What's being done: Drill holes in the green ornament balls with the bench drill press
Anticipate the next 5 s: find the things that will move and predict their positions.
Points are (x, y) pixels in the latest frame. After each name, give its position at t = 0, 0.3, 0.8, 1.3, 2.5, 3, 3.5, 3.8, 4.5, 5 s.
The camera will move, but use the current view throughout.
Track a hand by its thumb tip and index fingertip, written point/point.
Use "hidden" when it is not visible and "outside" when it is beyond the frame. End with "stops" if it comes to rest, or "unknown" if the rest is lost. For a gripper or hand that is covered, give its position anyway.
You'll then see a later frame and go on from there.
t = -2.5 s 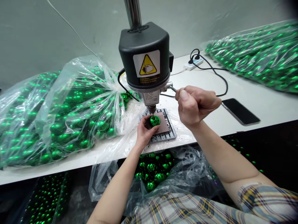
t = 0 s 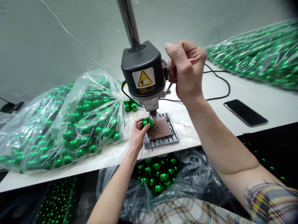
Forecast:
drill press feed lever: (169, 86) (169, 87) (170, 88) (170, 89) (169, 93) (166, 85) (168, 84) (168, 85) (170, 86) (169, 93)
green ornament ball: (147, 123) (153, 122) (154, 125) (157, 125) (157, 126) hidden hidden hidden hidden hidden
green ornament ball: hidden hidden hidden hidden hidden hidden (132, 109) (145, 123) (157, 125) (157, 125)
left hand: (150, 124)/(143, 120) (156, 125)/(148, 121) (159, 129)/(152, 121) (161, 128)/(154, 120) (161, 127)/(152, 121) (136, 114)/(137, 113) (135, 110)/(131, 106) (145, 124)/(139, 120) (161, 130)/(154, 120) (161, 130)/(154, 120)
right hand: (161, 39)/(179, 68) (168, 32)/(180, 67) (168, 35)/(181, 68) (167, 52)/(185, 77) (172, 79)/(186, 99) (159, 40)/(176, 66) (162, 42)/(176, 67) (161, 40)/(177, 65) (164, 31)/(178, 66) (174, 76)/(186, 99)

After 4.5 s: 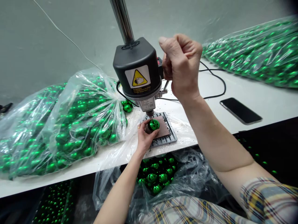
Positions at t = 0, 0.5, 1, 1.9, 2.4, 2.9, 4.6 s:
drill press feed lever: (166, 85) (166, 92) (167, 96) (164, 83) stops
green ornament ball: (154, 125) (154, 125) (154, 125) (138, 144) (134, 193) hidden hidden
left hand: (158, 130)/(151, 120) (158, 130)/(151, 120) (159, 130)/(151, 120) (144, 146)/(134, 138) (129, 129)/(133, 126) (131, 107)/(125, 103) unknown
right hand: (159, 25)/(175, 64) (170, 75)/(183, 99) (174, 101)/(187, 116) (160, 43)/(167, 54) (159, 45)/(164, 55) (156, 41)/(166, 56) (154, 30)/(170, 53)

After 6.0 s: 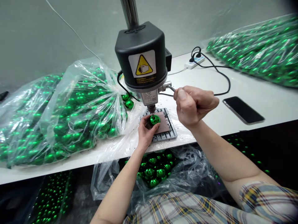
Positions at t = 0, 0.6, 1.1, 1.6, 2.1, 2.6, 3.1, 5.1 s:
drill press feed lever: (172, 89) (172, 77) (169, 77) (173, 77) (174, 76) (173, 79) (172, 86) (169, 73)
green ornament ball: (155, 120) (149, 134) hidden hidden hidden hidden hidden hidden
green ornament ball: (129, 105) (129, 105) (128, 102) (140, 118) (153, 119) (155, 120) (155, 120) (127, 186)
left hand: (160, 123)/(152, 116) (155, 137)/(148, 132) (134, 105)/(133, 100) (139, 119)/(138, 112) (155, 124)/(149, 115) (159, 125)/(152, 115) (159, 125)/(152, 116) unknown
right hand: (177, 92)/(188, 109) (170, 19)/(181, 53) (169, 24)/(181, 55) (169, 2)/(184, 52) outside/(187, 52) (180, 18)/(189, 70) (180, 74)/(190, 99) (166, 13)/(180, 57)

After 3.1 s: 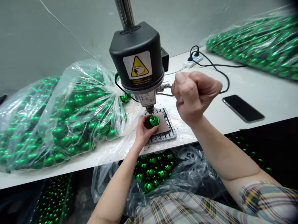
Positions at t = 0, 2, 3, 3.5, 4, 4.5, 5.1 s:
drill press feed lever: (169, 86) (166, 74) (168, 77) (168, 83) (169, 90) (170, 92) (166, 80)
green ornament ball: (154, 121) (129, 188) stops
green ornament ball: hidden hidden (153, 122) (154, 121) (154, 122) (154, 122) (152, 198)
right hand: (177, 75)/(188, 100) (161, 12)/(176, 57) outside/(181, 55) (176, 43)/(182, 83) (176, 94)/(189, 111) (173, 108)/(189, 120) (171, 18)/(181, 62)

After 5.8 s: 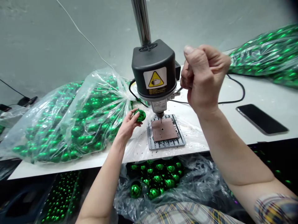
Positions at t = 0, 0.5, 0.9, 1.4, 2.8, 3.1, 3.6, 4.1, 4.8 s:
drill press feed lever: (180, 90) (181, 91) (181, 91) (183, 90) (182, 98) (181, 94) (180, 89) (181, 87) (183, 89)
green ornament ball: (140, 116) (149, 127) (155, 129) (159, 125) (164, 126) (164, 126) (161, 196) hidden hidden
green ornament ball: hidden (142, 108) (142, 108) (142, 108) (142, 108) (142, 108) (142, 108) (139, 109) (161, 125)
left hand: (140, 113)/(139, 109) (145, 120)/(151, 123) (153, 125)/(152, 121) (163, 128)/(156, 119) (168, 130)/(160, 121) (168, 129)/(160, 121) (146, 129)/(148, 128) (142, 110)/(139, 106) (163, 129)/(154, 123)
right hand: (189, 41)/(196, 77) (190, 46)/(194, 77) (189, 44)/(194, 77) (186, 43)/(198, 79) (186, 109)/(200, 124) (186, 80)/(198, 104) (179, 46)/(192, 73) (180, 44)/(192, 72) (182, 31)/(197, 70)

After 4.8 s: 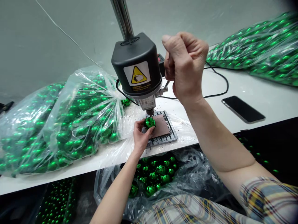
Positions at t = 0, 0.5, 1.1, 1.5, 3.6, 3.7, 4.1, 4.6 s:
drill press feed lever: (167, 85) (167, 85) (166, 89) (167, 92) (165, 81) (164, 82) (166, 84) (168, 84)
green ornament ball: hidden hidden hidden hidden hidden (128, 109) (146, 125) (150, 124)
left hand: (154, 126)/(145, 121) (154, 126)/(146, 121) (160, 128)/(151, 120) (160, 128)/(151, 121) unknown
right hand: (158, 22)/(179, 65) (157, 26)/(179, 66) (167, 54)/(181, 85) (172, 83)/(187, 104) (159, 38)/(177, 70) (160, 38)/(177, 70) (163, 21)/(175, 66) (162, 37)/(179, 66)

